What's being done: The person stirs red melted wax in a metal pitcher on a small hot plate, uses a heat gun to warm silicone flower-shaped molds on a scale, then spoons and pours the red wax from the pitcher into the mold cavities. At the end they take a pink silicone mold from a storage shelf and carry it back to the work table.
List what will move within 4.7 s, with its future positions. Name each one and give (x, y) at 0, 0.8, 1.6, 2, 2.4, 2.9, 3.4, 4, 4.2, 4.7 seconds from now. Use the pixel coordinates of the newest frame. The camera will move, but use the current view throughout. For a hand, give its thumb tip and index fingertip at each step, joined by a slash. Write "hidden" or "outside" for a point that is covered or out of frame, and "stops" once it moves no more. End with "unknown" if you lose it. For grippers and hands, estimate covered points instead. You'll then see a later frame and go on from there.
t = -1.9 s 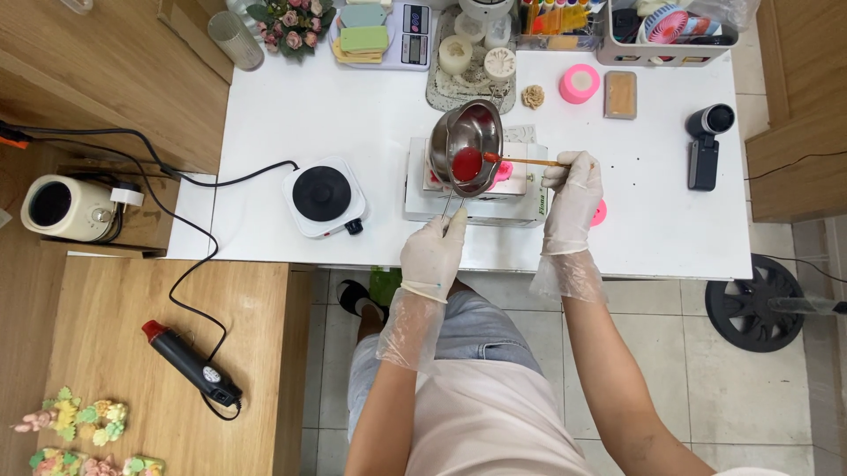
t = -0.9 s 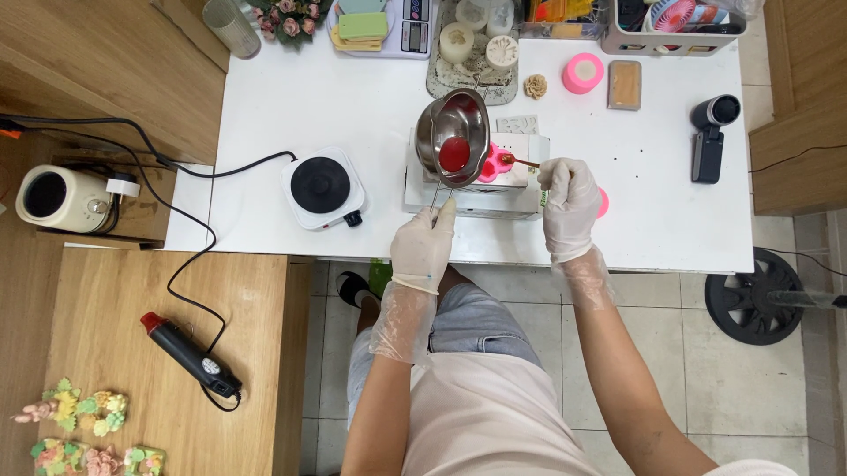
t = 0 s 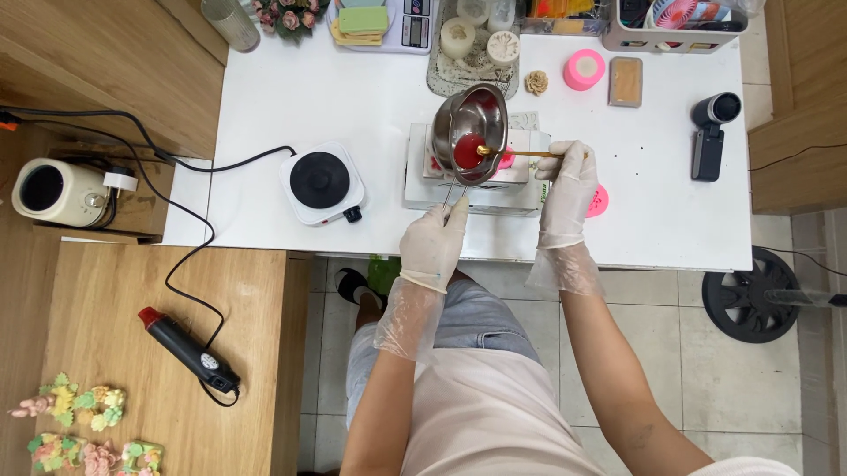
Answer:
metal wax pitcher: (470, 134) (470, 134) (445, 127) (448, 128) (454, 131) (464, 134) (464, 137) (450, 132) stops
small gold spoon: (519, 152) (518, 151) (537, 155) (528, 156) (544, 144) (505, 152) (530, 148) (544, 159) (541, 158) (546, 150)
left hand: (464, 201)/(456, 215) (465, 203)/(455, 217) (444, 196)/(438, 212) (447, 197)/(441, 213) (453, 199)/(448, 214) (459, 205)/(451, 218) (461, 205)/(447, 217) (448, 200)/(442, 215) stops
right hand: (578, 146)/(556, 151) (574, 145)/(556, 150) (583, 149)/(566, 155) (562, 155)/(552, 163) (605, 140)/(586, 144) (554, 138)/(536, 147) (591, 142)/(571, 147) (598, 151)/(580, 157) (592, 152)/(574, 158) (593, 144)/(576, 151)

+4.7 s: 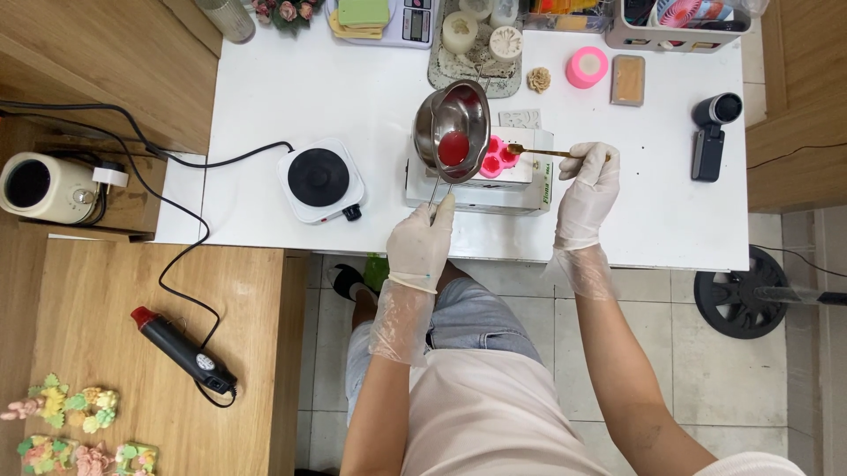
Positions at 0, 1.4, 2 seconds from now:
metal wax pitcher: (451, 131) (429, 138) (301, 165)
small gold spoon: (548, 152) (454, 160) (325, 178)
left hand: (450, 200)/(441, 215) (432, 205)/(438, 233) (333, 210)/(344, 235)
right hand: (596, 147)/(579, 154) (487, 163)/(474, 158) (448, 230)/(431, 224)

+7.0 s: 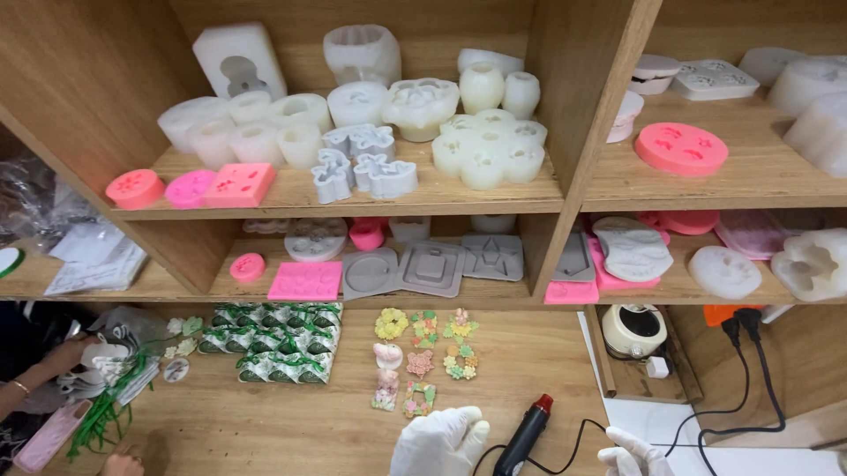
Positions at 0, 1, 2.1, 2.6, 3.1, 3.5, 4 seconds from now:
round pink four-flower silicone mold: (680, 148) (680, 148) (714, 158) (772, 220) outside outside outside
left hand: (481, 435)/(477, 418) (450, 247)/(452, 213) (585, 208)/(570, 182) (602, 206)/(582, 186) unknown
right hand: (624, 453)/(618, 437) (602, 444)/(597, 427) (676, 172)/(779, 108) (707, 228)/outside outside outside outside

